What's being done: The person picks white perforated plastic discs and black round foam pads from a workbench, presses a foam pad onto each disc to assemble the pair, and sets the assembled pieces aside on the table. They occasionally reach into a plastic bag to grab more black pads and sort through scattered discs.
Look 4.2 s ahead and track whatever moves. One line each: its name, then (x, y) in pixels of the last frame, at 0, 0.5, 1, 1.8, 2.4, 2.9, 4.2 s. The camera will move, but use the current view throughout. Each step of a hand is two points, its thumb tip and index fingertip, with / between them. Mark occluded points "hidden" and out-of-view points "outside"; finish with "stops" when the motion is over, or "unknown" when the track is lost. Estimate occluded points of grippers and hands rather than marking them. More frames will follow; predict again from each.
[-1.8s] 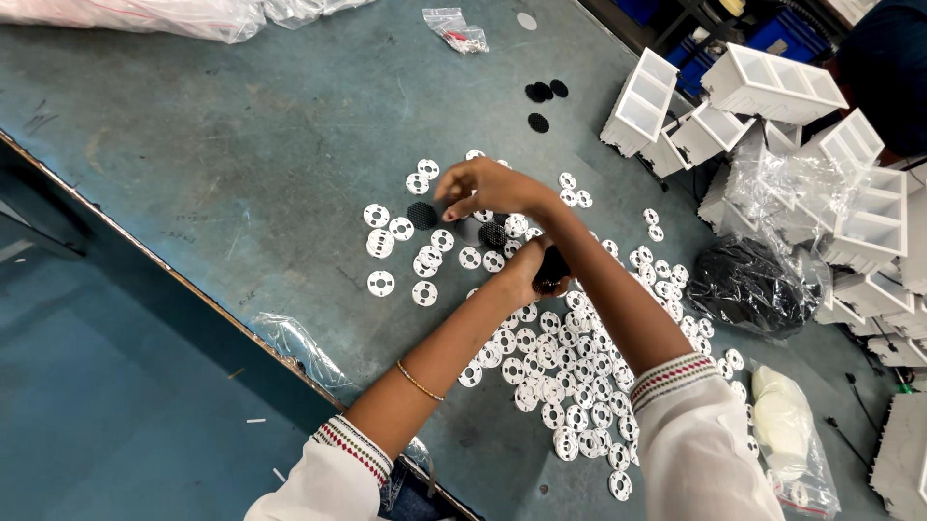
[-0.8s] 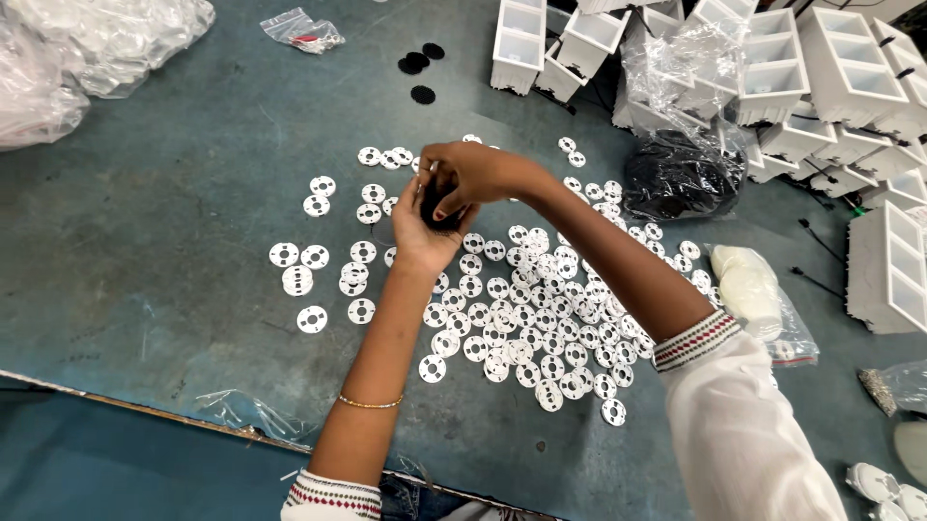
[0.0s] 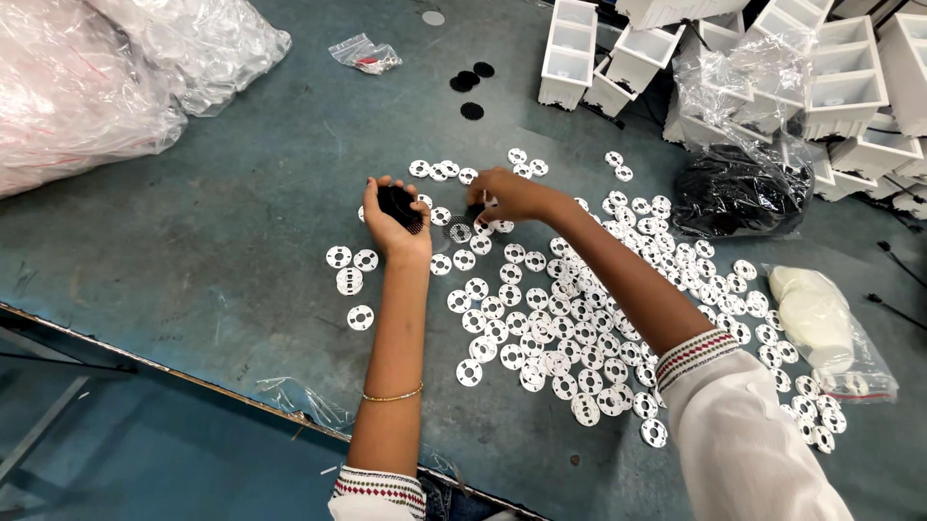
stack of black round pads: (400, 207) (401, 207) (399, 208) (404, 205) (391, 205) (373, 208) (454, 231)
black round pad: (475, 211) (488, 198) hidden hidden hidden hidden hidden
left hand: (370, 181)/(384, 183) (372, 180)/(387, 181) (371, 181)/(386, 184) (381, 168)/(403, 170) (368, 174)/(381, 181) (356, 178)/(367, 182) (438, 191)/(468, 190)
right hand: (478, 223)/(473, 204) (486, 207)/(494, 193) (454, 243)/(467, 222) (433, 168)/(440, 163) (458, 241)/(461, 217) (424, 249)/(426, 222) (444, 197)/(458, 199)

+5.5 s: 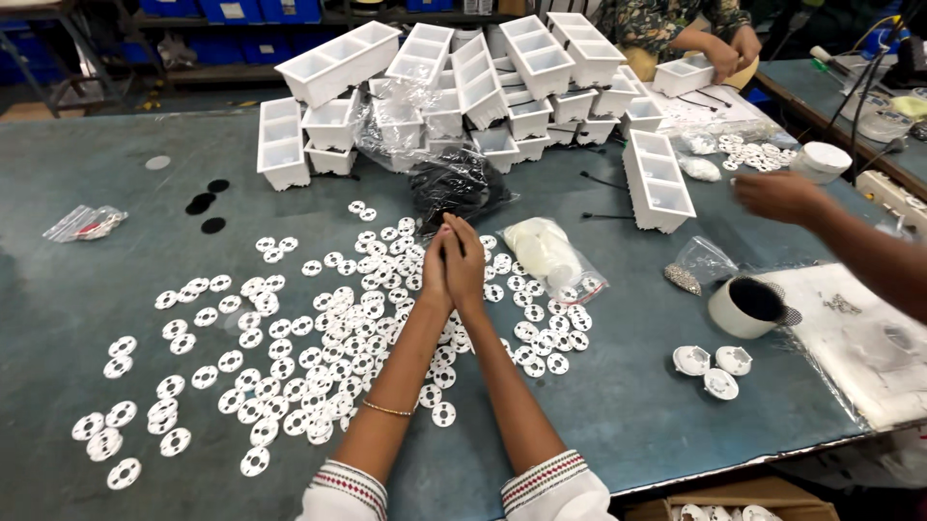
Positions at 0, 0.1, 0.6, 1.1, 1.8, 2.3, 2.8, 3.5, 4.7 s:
stack of black round pads: (440, 247) (455, 241) (439, 249) (376, 72) (426, 145) hidden hidden hidden hidden
clear plastic bag of black pads: (449, 174) (449, 174) (449, 174) (451, 178) (460, 194) (457, 193) (462, 194) (456, 181) (437, 168)
left hand: (440, 216)/(455, 205) (437, 223)/(454, 222) (417, 223)/(432, 221) (394, 62)/(381, 59) (454, 161)/(435, 167) (471, 159)/(451, 171) (502, 187)/(493, 169) (447, 111)/(448, 131) (67, 332)/(79, 321)
right hand: (450, 230)/(445, 217) (445, 232)/(444, 223) (493, 225)/(470, 222) (525, 234)/(506, 239) (529, 232)/(507, 239) (531, 227)/(510, 237) (530, 226)/(508, 236) (534, 223)/(511, 235) (261, 262)/(260, 249)

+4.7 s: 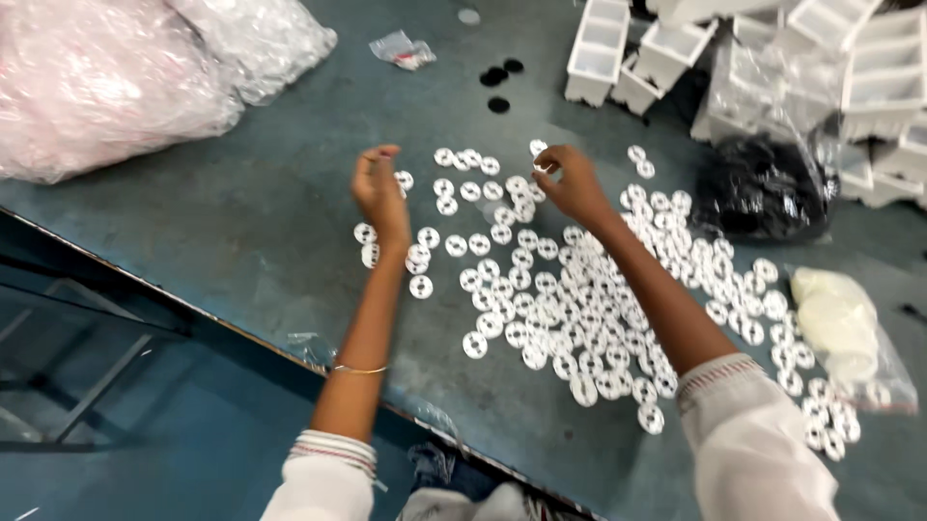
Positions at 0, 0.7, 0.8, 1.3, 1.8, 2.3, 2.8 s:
overlapping black round pads: (494, 77) (494, 77) (494, 77) (497, 80) (515, 105) (487, 115) (510, 107)
left hand: (384, 157)/(394, 152) (473, 174)/(475, 171) (477, 176)/(480, 173) (483, 172)/(483, 168) (475, 159)/(474, 161) (456, 152)/(465, 153) (436, 157)/(451, 152)
right hand: (532, 172)/(538, 159) (490, 94)/(501, 79) (489, 78)/(514, 49) (481, 82)/(492, 70) (506, 87)/(507, 78) (487, 118)/(488, 104) (516, 98)/(506, 82)

